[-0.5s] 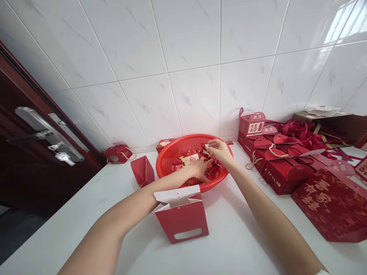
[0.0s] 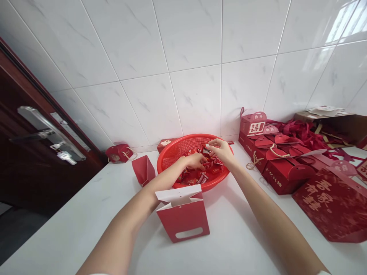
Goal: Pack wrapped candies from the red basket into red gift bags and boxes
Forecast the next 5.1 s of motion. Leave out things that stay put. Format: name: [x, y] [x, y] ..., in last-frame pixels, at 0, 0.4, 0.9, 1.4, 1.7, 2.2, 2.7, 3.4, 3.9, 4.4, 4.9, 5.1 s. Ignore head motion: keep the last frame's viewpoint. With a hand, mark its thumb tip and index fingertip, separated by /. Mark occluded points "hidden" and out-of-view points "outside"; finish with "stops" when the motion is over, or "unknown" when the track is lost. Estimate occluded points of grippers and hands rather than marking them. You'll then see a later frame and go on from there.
left hand: [205, 169]/[204, 169] [207, 160]/[203, 154] [204, 180]/[203, 176] [206, 143]/[208, 147] [203, 148]/[204, 140] [204, 151]/[208, 140] [207, 167]/[204, 166] [196, 164]/[196, 159] [198, 164]/[199, 163] [201, 151]/[202, 142] [201, 142]/[201, 132] [203, 145]/[203, 132]
right hand: [207, 148]/[208, 146] [208, 149]/[207, 147] [208, 150]/[207, 148] [200, 154]/[202, 146] [203, 148]/[208, 142] [205, 145]/[210, 141] [209, 145]/[214, 143] [208, 145]/[214, 143] [212, 144]/[213, 141] [208, 145]/[211, 143] stops

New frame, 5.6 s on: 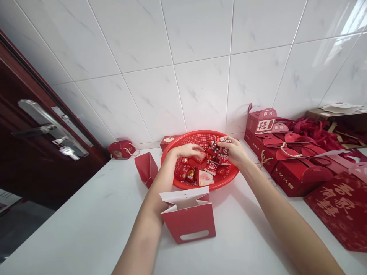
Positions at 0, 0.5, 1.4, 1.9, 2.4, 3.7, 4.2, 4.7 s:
bunch of red wrapped candies: [219, 151] [220, 149] [221, 148] [222, 145] [223, 145] [222, 146] stops
pale pink snack packet: [206, 178] [206, 178] [215, 174] [199, 170] stops
left hand: [204, 157]/[207, 153] [204, 169]/[201, 165] [199, 187]/[201, 184] [203, 155]/[209, 149] [220, 162]/[217, 162] [212, 157]/[209, 153] [211, 162]/[213, 159] [210, 162]/[212, 164]
right hand: [215, 144]/[221, 141] [215, 143]/[220, 141] [218, 141]/[222, 139] [221, 138]/[225, 137] [224, 136]/[229, 136] [223, 137]/[228, 136] [222, 137]/[226, 136] [221, 137]/[225, 136]

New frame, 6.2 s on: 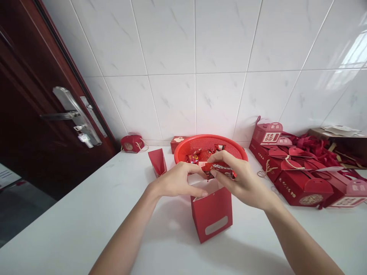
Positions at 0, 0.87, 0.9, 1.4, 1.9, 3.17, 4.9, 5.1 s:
red gift bag with window: [212, 211] [212, 212] [212, 212] [212, 212] [209, 193] [217, 190] hidden [363, 218]
red gift bag with window: [158, 162] [158, 162] [158, 162] [158, 162] [158, 162] [158, 162] [160, 170] [160, 172]
bunch of red wrapped candies: [217, 169] [211, 192] [211, 192] hidden hidden hidden hidden hidden
left hand: [207, 194]/[211, 183] [204, 200]/[211, 189] [204, 200]/[212, 188] [205, 201]/[214, 187] [203, 180]/[212, 165] [203, 171]/[209, 160] [162, 168]/[164, 161] [153, 159]/[157, 151]
right hand: [216, 172]/[209, 169] [214, 182]/[209, 195] [215, 180]/[210, 193] [208, 182]/[201, 181] [223, 162]/[217, 152] [224, 156]/[222, 159] [310, 171]/[319, 166] [229, 192]/[225, 179]

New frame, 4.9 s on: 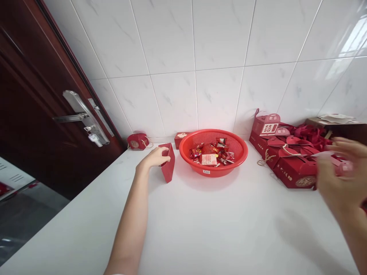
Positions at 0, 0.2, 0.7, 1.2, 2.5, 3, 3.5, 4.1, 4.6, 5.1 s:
red gift bag with window: [167, 163] [167, 164] [202, 174] [210, 181] [212, 186] stops
pale pink snack packet: [209, 160] [209, 160] [209, 160] [209, 160] [212, 156] [201, 134] [201, 141] [205, 143] [210, 145] [214, 138]
left hand: [169, 160]/[170, 154] [161, 151]/[164, 145] [193, 152]/[194, 157] [211, 167]/[201, 177] [212, 153]/[211, 158] [204, 147]/[207, 143] [198, 166]/[206, 147] [216, 151]/[214, 142] [201, 145]/[204, 143] [200, 149]/[202, 151]
right hand: [301, 152]/[308, 147] [231, 174]/[228, 162] [209, 161]/[207, 166] [225, 168]/[220, 166] [224, 135]/[225, 139] [224, 139]/[224, 139] stops

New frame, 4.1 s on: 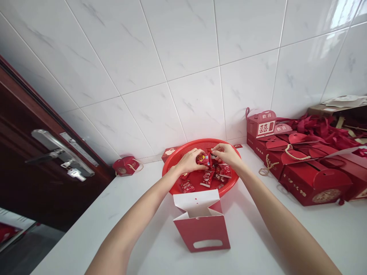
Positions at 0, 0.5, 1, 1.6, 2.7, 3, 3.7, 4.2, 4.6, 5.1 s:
bunch of red wrapped candies: [213, 157] [213, 157] [213, 156] [212, 156] [214, 153] [214, 153] [207, 151] [212, 154] stops
pale pink snack packet: [194, 161] [196, 164] [193, 159] [190, 154] stops
left hand: [208, 168]/[205, 156] [191, 161]/[195, 158] [191, 167]/[193, 167] [199, 179]/[203, 167] [204, 170]/[214, 160] [204, 156]/[205, 148] [209, 146]/[208, 151] [203, 171]/[210, 166] unknown
right hand: [213, 154]/[213, 153] [213, 154]/[213, 154] [213, 154]/[213, 153] [214, 154]/[213, 153] [216, 150]/[215, 149] [214, 150]/[215, 148] [207, 155]/[214, 156] [216, 150]/[221, 152] [212, 147]/[215, 151] [213, 149]/[215, 151]

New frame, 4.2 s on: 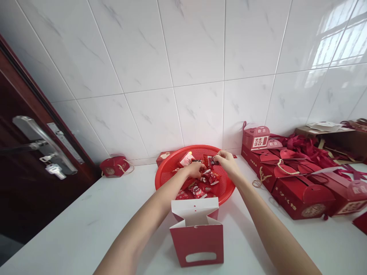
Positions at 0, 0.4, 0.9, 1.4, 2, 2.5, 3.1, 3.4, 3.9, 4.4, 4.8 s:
bunch of red wrapped candies: [210, 161] [210, 160] [211, 160] [214, 157] [218, 155] [219, 155] [208, 152] [194, 171] [196, 183] [197, 192] [203, 200]
right hand: [215, 158]/[219, 160] [211, 155]/[213, 159] [212, 156]/[214, 159] [207, 160]/[211, 160] [221, 151]/[220, 151] [219, 150]/[221, 150] [215, 146]/[214, 147] [200, 172]/[196, 168] [200, 187]/[202, 180] [199, 196]/[204, 187] [208, 199]/[209, 196]

